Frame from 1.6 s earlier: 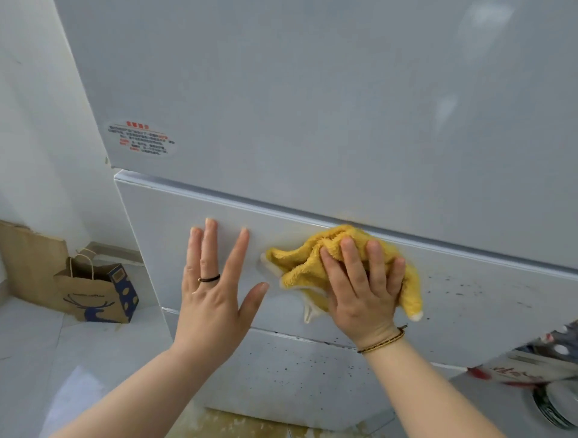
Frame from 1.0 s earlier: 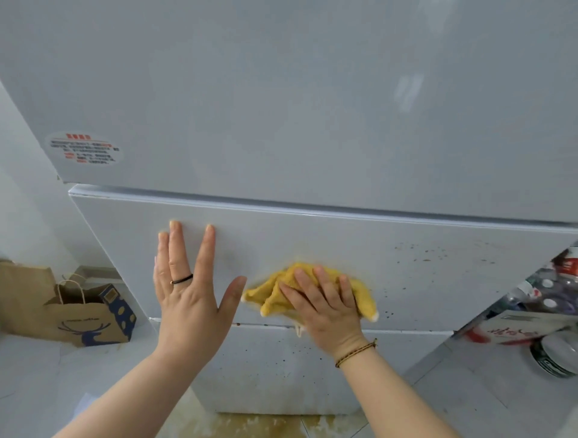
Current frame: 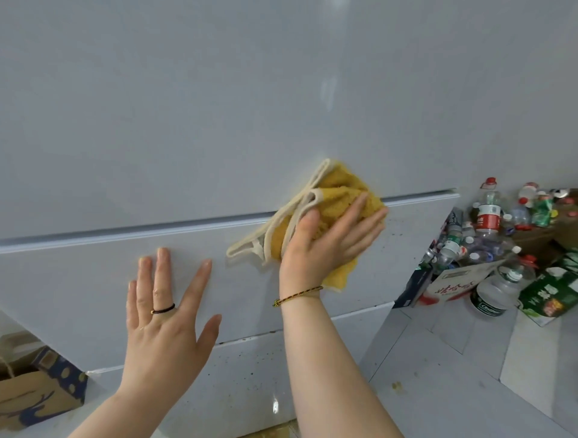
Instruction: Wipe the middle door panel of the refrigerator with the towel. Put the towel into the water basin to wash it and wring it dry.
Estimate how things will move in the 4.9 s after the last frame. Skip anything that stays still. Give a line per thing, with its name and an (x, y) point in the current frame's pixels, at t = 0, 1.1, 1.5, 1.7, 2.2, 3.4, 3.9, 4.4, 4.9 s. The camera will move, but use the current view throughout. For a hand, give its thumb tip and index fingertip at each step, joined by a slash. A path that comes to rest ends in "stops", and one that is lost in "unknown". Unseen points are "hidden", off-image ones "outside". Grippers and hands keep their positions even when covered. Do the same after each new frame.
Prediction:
yellow towel: (321, 221) (399, 232) (370, 299) (393, 263) (309, 282) (75, 303) outside outside hidden
left hand: (221, 301)/(202, 259) (229, 299)/(205, 256) (229, 298)/(206, 256) (226, 298)/(204, 258) (215, 304)/(210, 248) outside outside outside unknown
right hand: (321, 204)/(365, 189) (400, 218)/(432, 203) (389, 291)/(400, 294) (419, 252)/(435, 258) (276, 284)/(298, 254) (48, 310)/(2, 281) outside (3, 370)/outside unknown

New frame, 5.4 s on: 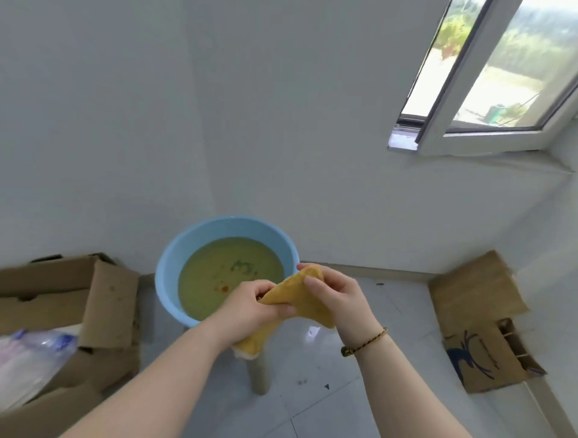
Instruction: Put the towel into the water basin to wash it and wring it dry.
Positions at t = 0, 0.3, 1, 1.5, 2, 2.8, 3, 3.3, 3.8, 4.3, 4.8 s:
yellow towel: (289, 303) (249, 266) (233, 276) (224, 292) (227, 250) (237, 241) (223, 227) (219, 212) (219, 232) (225, 248) (226, 233)
left hand: (298, 307)/(292, 304) (236, 273)/(234, 262) (220, 264)/(206, 264) (211, 269)/(209, 276) (221, 243)/(227, 254) (233, 227)/(236, 236) (231, 217)/(232, 228) (210, 189)/(228, 200) (226, 217)/(235, 224) (215, 240)/(222, 236) (227, 231)/(210, 229)
right hand: (297, 280)/(296, 284) (266, 244)/(260, 244) (246, 258)/(245, 262) (239, 277)/(239, 280) (234, 242)/(229, 251) (243, 235)/(241, 242) (219, 236)/(214, 231) (205, 231)/(236, 201) (228, 223)/(226, 218) (225, 249)/(227, 248) (232, 240)/(233, 232)

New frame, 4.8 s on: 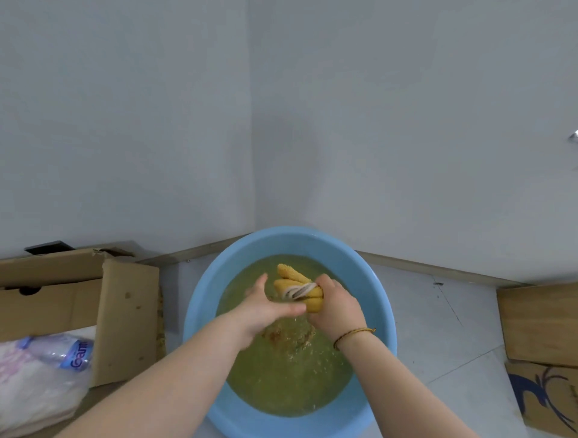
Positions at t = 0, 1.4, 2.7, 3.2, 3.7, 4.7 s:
yellow towel: (300, 291) (290, 335) (287, 302) (285, 284) (295, 277) hidden
left hand: (307, 302)/(270, 270) (305, 364)/(307, 349) (289, 264)/(291, 274) (283, 230)/(275, 253) (287, 239)/(298, 240) unknown
right hand: (308, 303)/(310, 288) (313, 281)/(303, 295) (301, 306)/(295, 306) (280, 312)/(287, 306) (277, 306)/(284, 305) unknown

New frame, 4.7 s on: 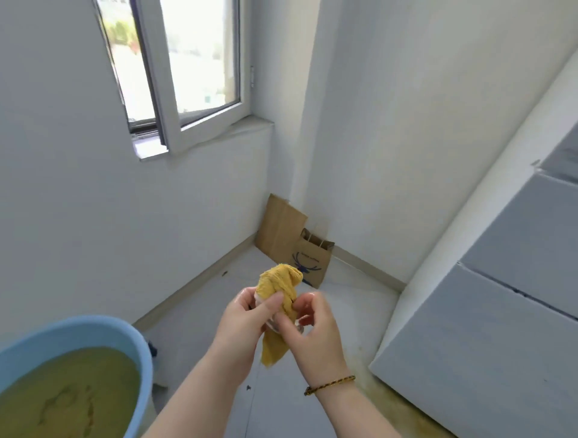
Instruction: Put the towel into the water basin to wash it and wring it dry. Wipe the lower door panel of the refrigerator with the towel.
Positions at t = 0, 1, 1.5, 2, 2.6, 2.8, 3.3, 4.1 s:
yellow towel: (278, 303) (557, 346) (536, 313) (547, 311) outside outside outside outside
lower refrigerator door: (488, 370) (488, 370) (488, 370) (488, 370) (508, 390) (510, 390) (506, 406) (500, 412)
left hand: (284, 297)/(284, 294) (546, 332)/(566, 337) (522, 296)/(535, 301) (508, 290)/(522, 288) (478, 280)/(474, 269) (480, 275)/(471, 270) (477, 305)/(476, 298) (488, 311)/(488, 286)
right hand: (267, 307)/(289, 310) (562, 336)/(572, 337) (544, 306)/(552, 309) outside/(577, 305) outside outside outside/(576, 322) (560, 332)/(548, 332)

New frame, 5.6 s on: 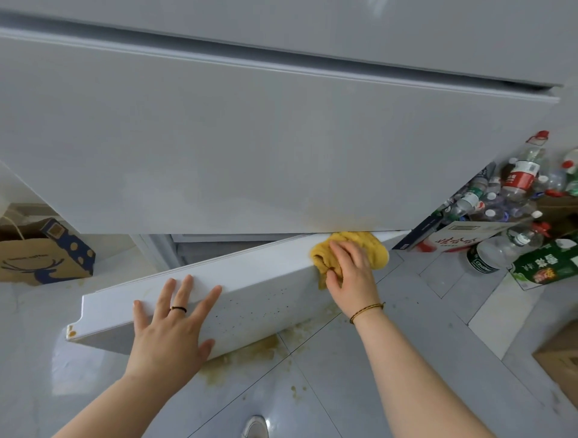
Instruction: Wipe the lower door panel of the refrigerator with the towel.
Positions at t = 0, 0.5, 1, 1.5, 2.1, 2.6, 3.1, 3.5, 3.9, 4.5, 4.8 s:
yellow towel: (349, 255) (343, 254) (314, 260) (252, 266) (169, 264) (187, 275) (179, 321) (176, 322) (204, 299) (215, 277) (214, 272)
lower refrigerator door: (253, 316) (252, 315) (250, 316) (255, 308) (254, 297) (257, 279) (254, 267) stops
left hand: (200, 372)/(211, 298) (199, 367)/(208, 291) (216, 335)/(215, 269) (105, 311)/(99, 288) (93, 297)/(100, 280) (103, 242)/(109, 234) (125, 307)/(135, 274) (163, 310)/(150, 320) (194, 290)/(185, 285) (107, 270)/(90, 249) (107, 263)/(108, 263)
right hand: (328, 266)/(330, 247) (316, 258)/(314, 258) (282, 270)/(283, 266) (212, 286)/(216, 272) (123, 283)/(129, 274) (185, 269)/(200, 252) (194, 288)/(182, 287) (200, 298)/(195, 304) (222, 278)/(218, 283) (211, 272)/(206, 258) (205, 256)/(207, 261)

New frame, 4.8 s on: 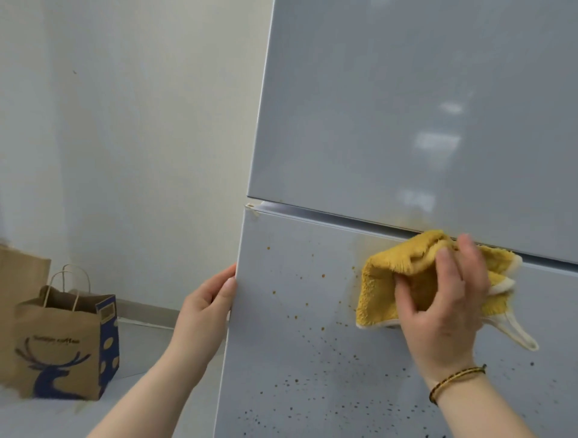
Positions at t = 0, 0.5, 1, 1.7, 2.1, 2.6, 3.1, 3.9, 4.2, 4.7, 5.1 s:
yellow towel: (433, 282) (407, 271) (309, 223) (301, 220) (308, 230) (404, 264) (299, 294) (355, 322) (527, 306) (541, 309) (458, 295)
left hand: (235, 275)/(247, 264) (238, 278)/(246, 262) (237, 277)/(244, 266) (232, 297)/(240, 286) (233, 301)/(242, 288) (238, 280)/(245, 268) (231, 268)/(241, 245) (270, 297)/(261, 257) (332, 338)/(332, 287) (354, 343)/(332, 291) (365, 344)/(325, 294)
right hand: (403, 265)/(441, 242) (348, 267)/(390, 234) (274, 246)/(269, 203) (256, 228)/(251, 205) (260, 237)/(255, 208) (352, 270)/(358, 238) (262, 304)/(256, 272) (326, 332)/(317, 304) (506, 286)/(537, 270) (502, 300)/(522, 267) (421, 291)/(428, 258)

